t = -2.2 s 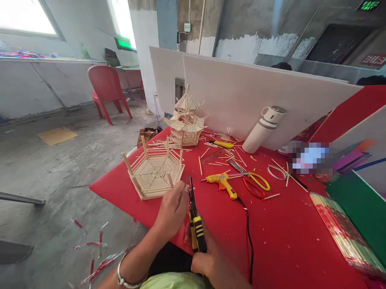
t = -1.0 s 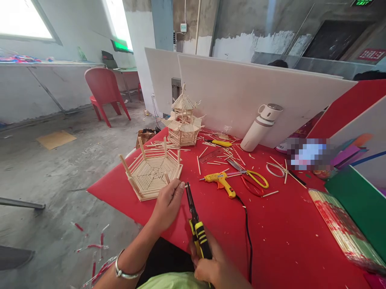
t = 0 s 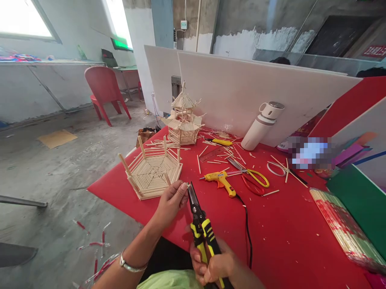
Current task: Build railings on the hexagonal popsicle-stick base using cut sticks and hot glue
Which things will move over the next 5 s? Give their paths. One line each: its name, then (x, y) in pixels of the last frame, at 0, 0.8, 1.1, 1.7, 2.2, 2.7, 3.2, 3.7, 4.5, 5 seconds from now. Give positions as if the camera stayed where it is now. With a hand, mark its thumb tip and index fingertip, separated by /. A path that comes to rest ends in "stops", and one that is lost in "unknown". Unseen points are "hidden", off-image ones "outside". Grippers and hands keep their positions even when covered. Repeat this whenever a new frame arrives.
black and yellow cutting shears: (201, 228) (210, 220) (228, 208) (290, 229) stops
yellow hot glue gun: (221, 180) (221, 180) (221, 180) (221, 180) (221, 180) (221, 180) (221, 180) (221, 180) (221, 176) (211, 177)
short cut wooden stick: (188, 186) (188, 196) (188, 198) (194, 200) (185, 204) (182, 200) hidden hidden hidden (202, 186)
left hand: (187, 184)/(184, 197) (188, 193)/(185, 195) (188, 192)/(186, 196) (189, 196)/(185, 200) (183, 203)/(179, 209) (180, 198)/(179, 204) (128, 206)/(127, 210) (141, 200)/(140, 203) (193, 192)/(192, 194) (202, 185)/(202, 189)
right hand: (198, 260)/(185, 234) (224, 248)/(219, 209) (236, 228)/(237, 200) (226, 209)/(224, 205) (190, 206)/(190, 209) (183, 198)/(184, 206) (168, 210)/(161, 204) (183, 200)/(178, 195) (225, 186)/(225, 184) (202, 188)/(204, 184)

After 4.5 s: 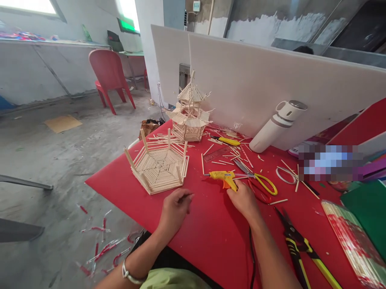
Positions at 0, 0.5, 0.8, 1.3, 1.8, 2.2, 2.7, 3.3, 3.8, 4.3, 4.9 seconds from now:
yellow hot glue gun: (226, 178) (215, 180) (216, 179) (217, 179) (225, 176) (215, 186) (212, 185) (185, 191) (188, 192) stops
short cut wooden stick: hidden (205, 190) (206, 189) (206, 189) (194, 194) (184, 198) (170, 203) (147, 199) (149, 200) stops
left hand: (195, 196)/(194, 198) (206, 189)/(205, 192) (206, 187)/(205, 191) (207, 188)/(203, 197) (209, 196)/(207, 190) (201, 203)/(207, 204) (173, 204)/(172, 203) (148, 201)/(153, 202) (150, 201)/(153, 202) stops
right hand: (229, 189)/(229, 187) (206, 192)/(207, 187) (206, 190)/(209, 188) (206, 190)/(209, 187) (212, 188)/(218, 187) (205, 200)/(211, 198) (202, 202)/(209, 197) (177, 201)/(186, 204) (176, 202)/(189, 202) (186, 202)/(191, 203) (188, 202)/(192, 203)

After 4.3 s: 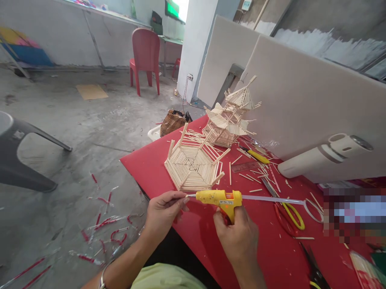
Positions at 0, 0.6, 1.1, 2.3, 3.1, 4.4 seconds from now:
yellow hot glue gun: (224, 200) (224, 200) (223, 199) (253, 200) stops
short cut wooden stick: (186, 197) (187, 197) (185, 194) (185, 189) stops
left hand: (189, 198)/(187, 199) (189, 198)/(186, 199) (187, 195)/(184, 197) (189, 191)/(184, 195) (190, 189)/(186, 195) (188, 187)/(187, 192)
right hand: (223, 209)/(226, 212) (224, 210)/(227, 212) (219, 206)/(225, 207) (220, 211)/(219, 215) (191, 191)/(188, 177) (189, 191)/(186, 180)

